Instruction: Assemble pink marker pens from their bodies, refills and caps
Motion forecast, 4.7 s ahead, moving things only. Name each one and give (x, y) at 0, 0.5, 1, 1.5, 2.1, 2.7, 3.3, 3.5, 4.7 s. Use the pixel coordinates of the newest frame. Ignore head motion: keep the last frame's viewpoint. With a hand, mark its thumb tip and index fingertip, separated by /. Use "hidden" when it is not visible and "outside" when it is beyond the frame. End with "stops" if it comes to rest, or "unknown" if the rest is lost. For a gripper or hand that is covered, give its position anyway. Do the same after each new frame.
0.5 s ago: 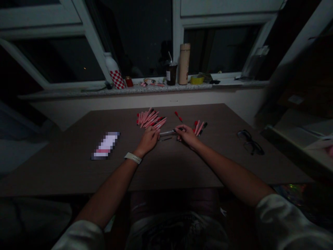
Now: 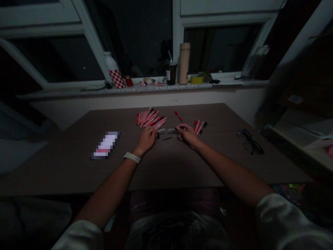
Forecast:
clear pen barrel: (160, 131) (162, 133) (163, 134) (162, 132) (167, 135) stops
left hand: (157, 128)/(159, 134) (162, 134)/(159, 133) (163, 135)/(160, 133) (160, 132)/(159, 131) (164, 136)/(165, 135) (163, 137)/(162, 136) (160, 136)/(160, 135) (159, 136)/(159, 132) (159, 132)/(158, 130)
right hand: (176, 126)/(177, 127) (178, 129)/(180, 129) (178, 130)/(179, 128) (180, 128)/(181, 127) (177, 132)/(179, 132) stops

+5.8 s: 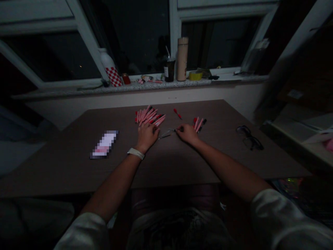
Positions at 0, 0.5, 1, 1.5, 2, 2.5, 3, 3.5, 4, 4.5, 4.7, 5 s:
left hand: (159, 130)/(157, 129) (157, 131)/(156, 131) (158, 132)/(157, 131) (159, 130)/(158, 129) (166, 131)/(164, 130) (163, 133)/(163, 132) (153, 127)/(154, 127) (154, 131)/(155, 128) (166, 135)/(166, 134) (163, 135)/(163, 136) stops
right hand: (177, 130)/(177, 130) (177, 130)/(177, 130) (177, 130)/(177, 130) (177, 128)/(177, 128) (169, 132)/(167, 131) (174, 127)/(173, 126) (177, 123)/(175, 127) (177, 122)/(177, 130) (177, 126)/(175, 126) (178, 126)/(177, 125) (178, 124)/(177, 125) (175, 126)/(175, 126)

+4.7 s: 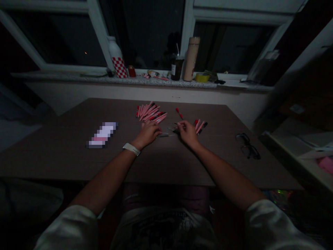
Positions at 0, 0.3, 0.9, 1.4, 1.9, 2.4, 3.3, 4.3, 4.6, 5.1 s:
clear pen barrel: (163, 134) (163, 133) (165, 127) (167, 129) (169, 129) (174, 123) stops
left hand: (162, 132)/(161, 132) (162, 132)/(161, 132) (161, 127)/(161, 126) (164, 129)/(165, 128) (165, 130)/(166, 128) (151, 125)/(154, 124) (159, 131)/(158, 131) (168, 129)/(168, 128) (167, 128)/(167, 127) (164, 130)/(165, 130)
right hand: (179, 124)/(177, 125) (176, 125)/(175, 125) (175, 126)/(173, 125) (173, 127)/(173, 126) (173, 127)/(171, 126) (178, 124)/(178, 123) stops

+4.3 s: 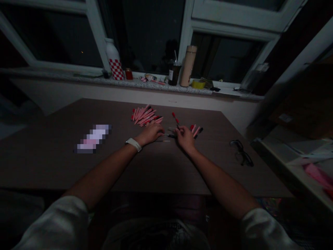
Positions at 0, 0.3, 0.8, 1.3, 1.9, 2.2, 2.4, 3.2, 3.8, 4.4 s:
left hand: (164, 134)/(164, 133) (163, 133)/(162, 132) (159, 135)/(160, 135) (156, 133)/(156, 132) (149, 131)/(149, 132) (151, 132)/(151, 132) unknown

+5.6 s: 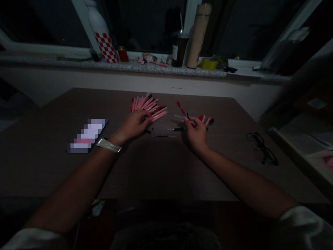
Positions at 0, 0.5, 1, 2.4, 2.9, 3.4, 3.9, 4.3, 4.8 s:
clear pen barrel: (179, 117) (179, 121) (180, 121) (170, 128) (166, 126) (165, 127) (161, 126) (162, 127) (164, 129)
black pen section with tip: (178, 129) (178, 129) (178, 129) (178, 129) (177, 129) (179, 130) (181, 125) (184, 123) (181, 126)
left hand: (153, 120)/(153, 120) (148, 121)/(150, 120) (143, 121)/(146, 118) (163, 133)/(166, 127) (159, 128)/(160, 126) (158, 128)/(159, 127) (157, 127)/(157, 126) (157, 128)/(159, 127) (160, 129)/(161, 128)
right hand: (186, 118)/(185, 119) (184, 123)/(185, 121) (184, 123)/(186, 124) (176, 131)/(175, 129) (179, 126)/(175, 125) (179, 129)/(174, 127) (182, 126)/(177, 125) (187, 124)/(181, 123) (182, 127)/(179, 126)

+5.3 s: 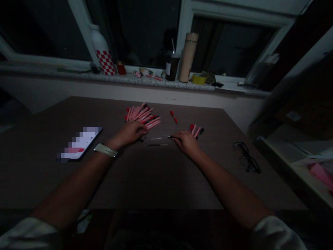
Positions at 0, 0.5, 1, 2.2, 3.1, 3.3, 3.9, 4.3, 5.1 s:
black pen section with tip: (172, 137) (173, 137) (170, 137) (165, 138) (166, 138) (165, 141) (166, 137) (168, 136) (166, 139)
left hand: (147, 132)/(149, 133) (147, 135)/(148, 136) (147, 135)/(147, 136) (158, 137)/(159, 138) (161, 140)/(161, 138) (162, 141)/(162, 141) (148, 127)/(150, 126) (146, 152)/(148, 147) (160, 140)/(160, 140)
right hand: (173, 139)/(170, 137) (173, 139)/(170, 137) (172, 138)/(169, 136) (166, 141)/(163, 138) (166, 141)/(162, 139) (165, 144)/(161, 141) (168, 139)/(165, 138) (169, 139)/(167, 136) (167, 142)/(164, 139)

